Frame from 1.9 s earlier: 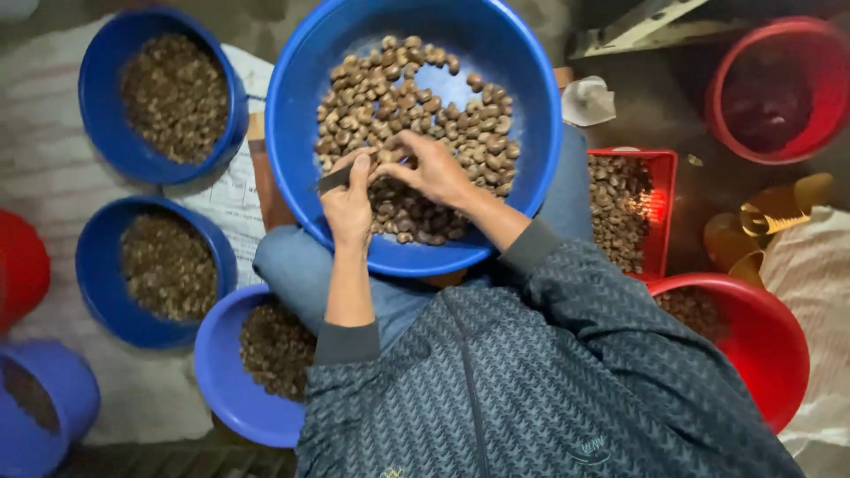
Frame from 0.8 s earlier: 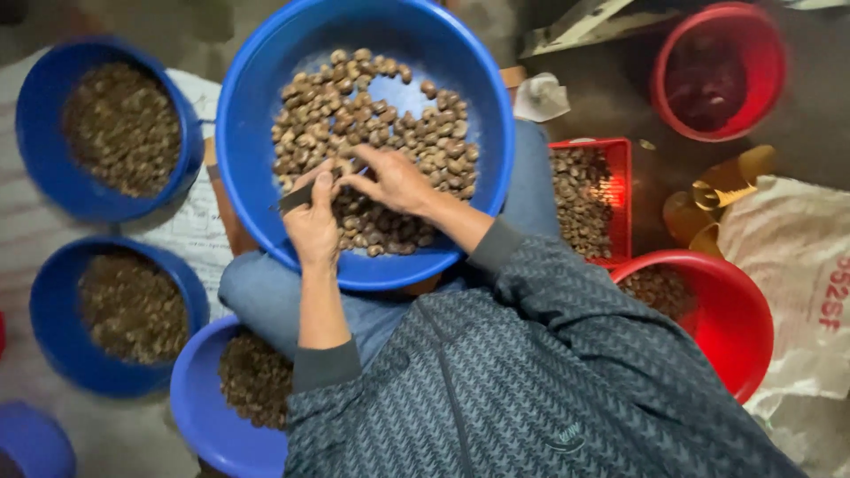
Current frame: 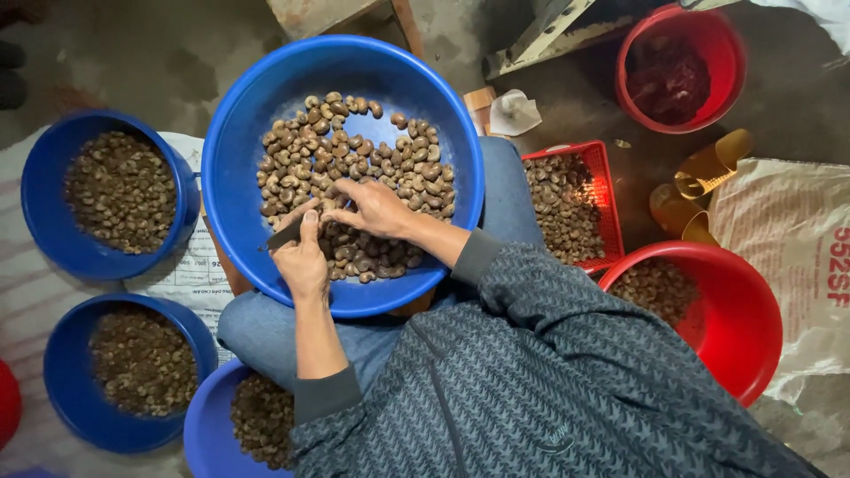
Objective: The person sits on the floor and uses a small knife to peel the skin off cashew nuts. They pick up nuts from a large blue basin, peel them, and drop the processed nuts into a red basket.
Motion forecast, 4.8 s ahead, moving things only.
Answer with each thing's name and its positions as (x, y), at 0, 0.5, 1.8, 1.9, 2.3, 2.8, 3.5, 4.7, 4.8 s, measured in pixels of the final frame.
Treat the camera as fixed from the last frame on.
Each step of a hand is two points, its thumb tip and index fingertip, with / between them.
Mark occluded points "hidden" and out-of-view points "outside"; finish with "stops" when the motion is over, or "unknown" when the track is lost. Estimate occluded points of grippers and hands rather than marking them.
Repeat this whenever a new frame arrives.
cashew nut: (327, 204) (326, 205) (557, 193) (551, 198) hidden hidden hidden hidden hidden
right hand: (331, 213)/(334, 197) (329, 212)/(338, 201) (554, 179)/(564, 180) (552, 176)/(560, 177) (398, 139)/(392, 125) (366, 176)/(363, 173) (336, 192)/(329, 184) (339, 204)/(328, 188) (339, 203)/(327, 190)

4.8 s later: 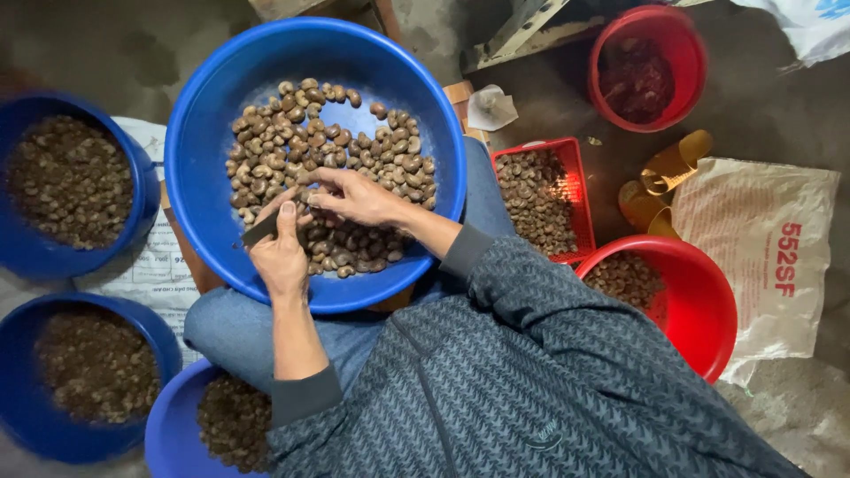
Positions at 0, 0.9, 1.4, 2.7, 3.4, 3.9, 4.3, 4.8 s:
right hand: (318, 196)/(305, 182) (318, 188)/(305, 182) (315, 193)/(307, 179) (502, 136)/(505, 123) (338, 163)/(333, 157) (312, 191)/(304, 181) (316, 194)/(305, 177) (319, 194)/(310, 177)

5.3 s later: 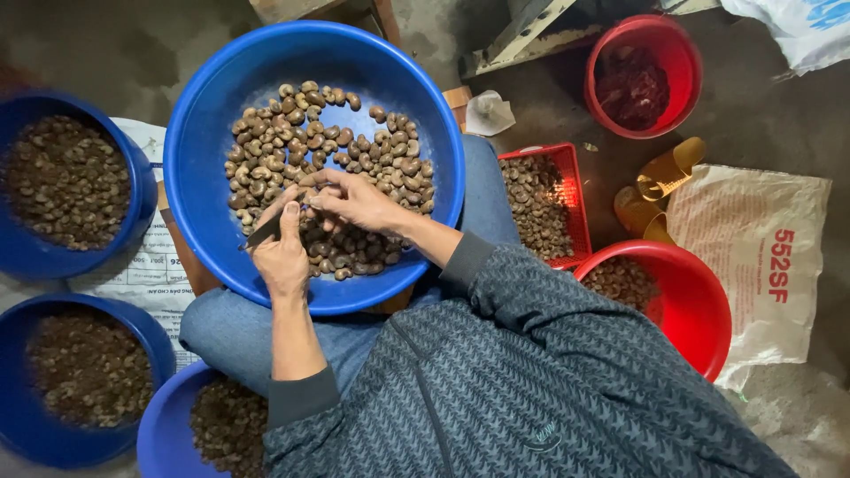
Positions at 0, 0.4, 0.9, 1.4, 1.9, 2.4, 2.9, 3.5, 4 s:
small dark knife: (266, 231) (258, 239) (267, 238) (267, 240) (263, 238) (257, 239) (246, 236) (211, 249) (222, 244)
cashew nut: (307, 198) (293, 203) (300, 203) (299, 202) (335, 171) hidden hidden hidden hidden
left hand: (296, 205)/(296, 196) (286, 213)/(288, 204) (294, 212)/(293, 201) (293, 212)/(294, 201) (290, 213)/(293, 205) (279, 215)/(283, 205) (265, 212)/(271, 200) (221, 223)/(219, 203) (234, 216)/(241, 199)
right hand: (317, 199)/(308, 182) (301, 216)/(296, 194) (306, 209)/(297, 189) (309, 202)/(297, 194) (342, 180)/(330, 172) (512, 175)/(517, 166) (429, 122)/(426, 106) (285, 177)/(261, 162) (291, 191)/(290, 172)

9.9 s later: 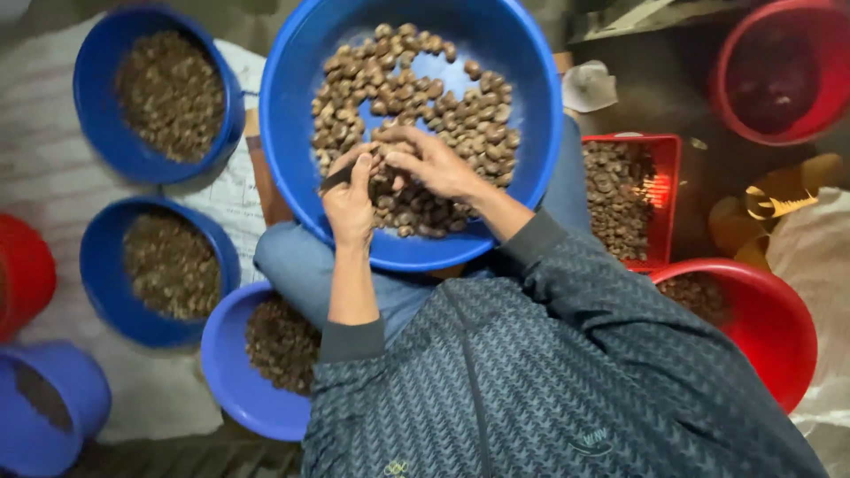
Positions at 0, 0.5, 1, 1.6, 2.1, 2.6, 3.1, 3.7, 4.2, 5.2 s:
cashew nut: (379, 154) (385, 154) (424, 115) hidden hidden hidden hidden hidden hidden hidden
left hand: (366, 156)/(368, 149) (372, 158)/(376, 147) (361, 157)/(360, 145) (351, 155)/(353, 141) (361, 153)/(362, 140) (367, 155)/(373, 147) stops
right hand: (390, 156)/(379, 134) (391, 154)/(385, 137) (434, 120)/(424, 111) (623, 171)/(628, 170) (477, 81)/(474, 60) (455, 108)/(459, 85) (398, 147)/(394, 125) (391, 166)/(388, 138) (396, 163)/(385, 137) (402, 151)/(386, 143)

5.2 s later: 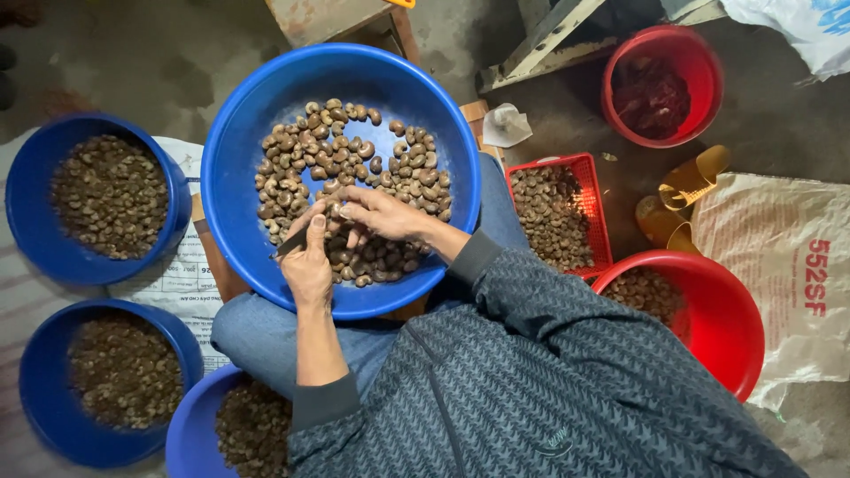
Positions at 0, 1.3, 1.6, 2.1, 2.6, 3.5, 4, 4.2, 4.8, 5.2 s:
cashew nut: (333, 208) (345, 198) (472, 135) hidden hidden hidden hidden hidden hidden hidden
right hand: (345, 206)/(330, 201) (344, 214)/(333, 192) (472, 150)/(468, 118) (525, 185)/(535, 166) (394, 156)/(405, 157) (341, 217)/(335, 201) (344, 210)/(337, 195) (344, 214)/(334, 197) (348, 212)/(337, 198) (350, 215)/(343, 200)

